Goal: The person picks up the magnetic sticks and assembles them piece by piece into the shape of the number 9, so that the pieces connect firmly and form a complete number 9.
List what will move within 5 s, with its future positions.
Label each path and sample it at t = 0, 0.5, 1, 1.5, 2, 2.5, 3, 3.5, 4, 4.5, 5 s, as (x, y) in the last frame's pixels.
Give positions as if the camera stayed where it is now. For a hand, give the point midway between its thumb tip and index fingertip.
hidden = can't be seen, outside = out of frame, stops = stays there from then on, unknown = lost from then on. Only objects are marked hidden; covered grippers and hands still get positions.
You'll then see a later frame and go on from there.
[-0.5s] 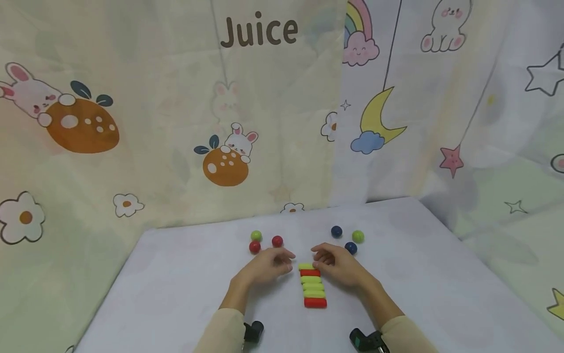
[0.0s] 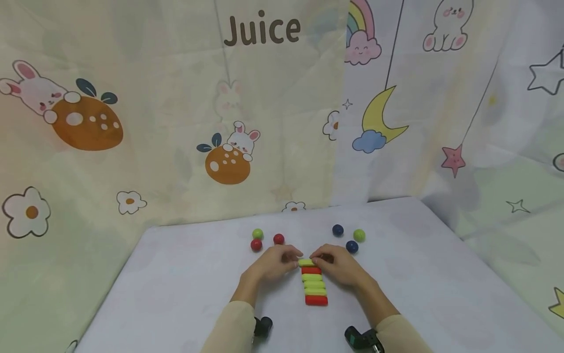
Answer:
yellow magnetic stick: (307, 263) (305, 261) (303, 259) (294, 254) stops
left hand: (302, 263) (302, 263) (299, 262) (292, 256) stops
right hand: (314, 262) (312, 260) (311, 260) (303, 255) (303, 255) (304, 254) (314, 254) (329, 254) (339, 252) (346, 255) (343, 256)

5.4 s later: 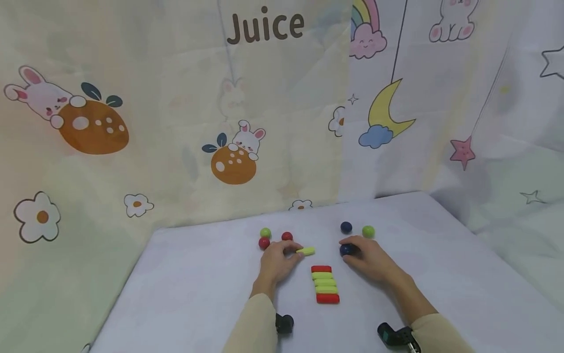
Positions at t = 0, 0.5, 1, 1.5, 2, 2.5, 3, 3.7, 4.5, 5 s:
dark blue magnetic ball: (346, 250) (330, 250) (323, 247) stops
left hand: (305, 254) (304, 253) (304, 251) (304, 251) (304, 252) (302, 251) (292, 249) (288, 239) (293, 239) (292, 243)
right hand: (345, 253) (330, 253) (323, 250) stops

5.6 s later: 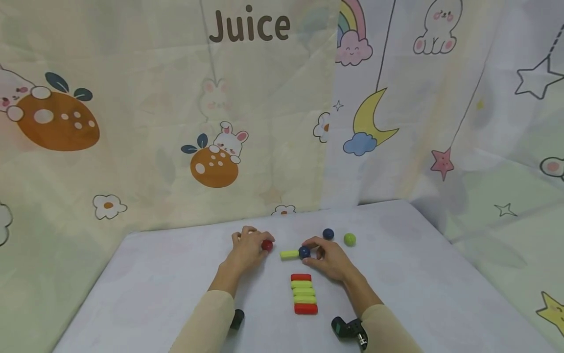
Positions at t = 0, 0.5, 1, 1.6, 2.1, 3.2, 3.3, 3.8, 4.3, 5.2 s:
red magnetic ball: (267, 245) (268, 249) (272, 255) (275, 255) (274, 255) hidden hidden (273, 254) stops
red magnetic stick: (300, 277) (300, 277) (300, 277) (300, 277) (300, 277) (300, 277) (300, 277) (300, 277) (305, 278) (289, 267)
left hand: (271, 249) (273, 253) (278, 258) (280, 259) (281, 257) (301, 279) (303, 280) (305, 281) (307, 281) (295, 267)

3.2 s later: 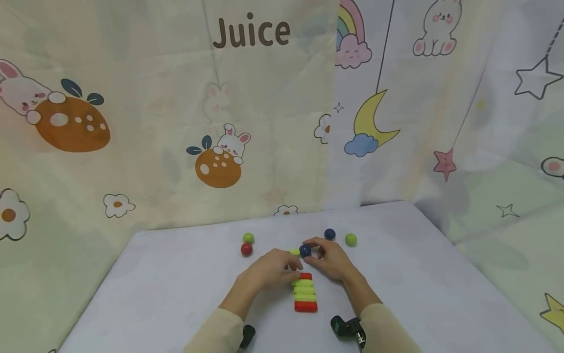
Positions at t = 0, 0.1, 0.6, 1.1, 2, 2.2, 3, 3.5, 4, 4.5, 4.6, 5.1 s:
red magnetic stick: (304, 277) (304, 277) (304, 277) (306, 276) (290, 265) (287, 265) (271, 266) (273, 262) (274, 262) (275, 263) (275, 263) (276, 268)
left hand: (302, 277) (303, 278) (305, 279) (308, 279) (295, 266) (292, 266) (276, 260) (275, 257) (279, 256) (280, 256) (280, 256) (271, 254)

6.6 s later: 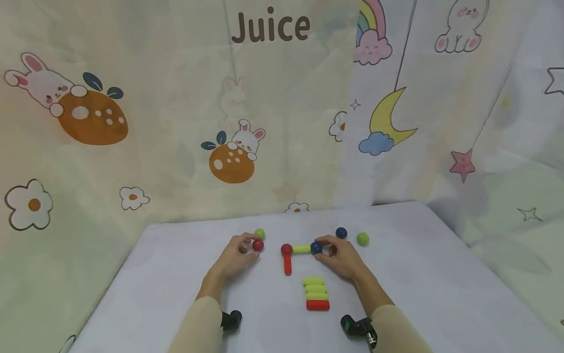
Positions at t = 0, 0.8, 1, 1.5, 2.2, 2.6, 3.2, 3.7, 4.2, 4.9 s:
red magnetic ball: (257, 245) (255, 247) (255, 247) (256, 248) (255, 248) (255, 247) (257, 254) (272, 273) (279, 277) (285, 277)
left hand: (260, 247) (261, 248) (261, 249) (262, 250) (261, 250) (261, 250) (264, 253) (276, 276) (282, 281) (284, 275)
right hand: (318, 249) (317, 244) (315, 242) (302, 240) (289, 256) stops

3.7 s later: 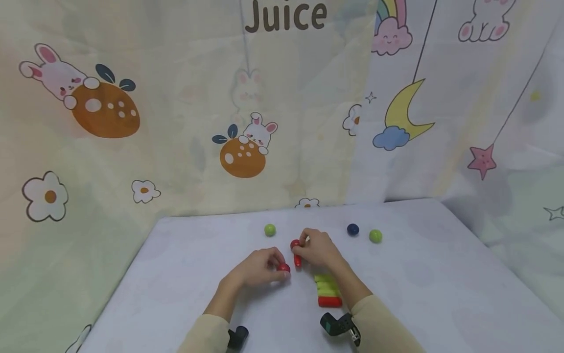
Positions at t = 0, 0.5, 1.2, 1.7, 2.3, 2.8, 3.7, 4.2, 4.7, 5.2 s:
red magnetic ball: (284, 270) (291, 274) (298, 274) (298, 275) (296, 273) (296, 270) (300, 266) stops
left hand: (288, 273) (294, 278) (296, 272) (296, 274) (296, 271) (298, 260) (303, 254) stops
right hand: (300, 250) (299, 252) (299, 253) (304, 245) (322, 245) (322, 244) (324, 243) (323, 240) (323, 253) (327, 274)

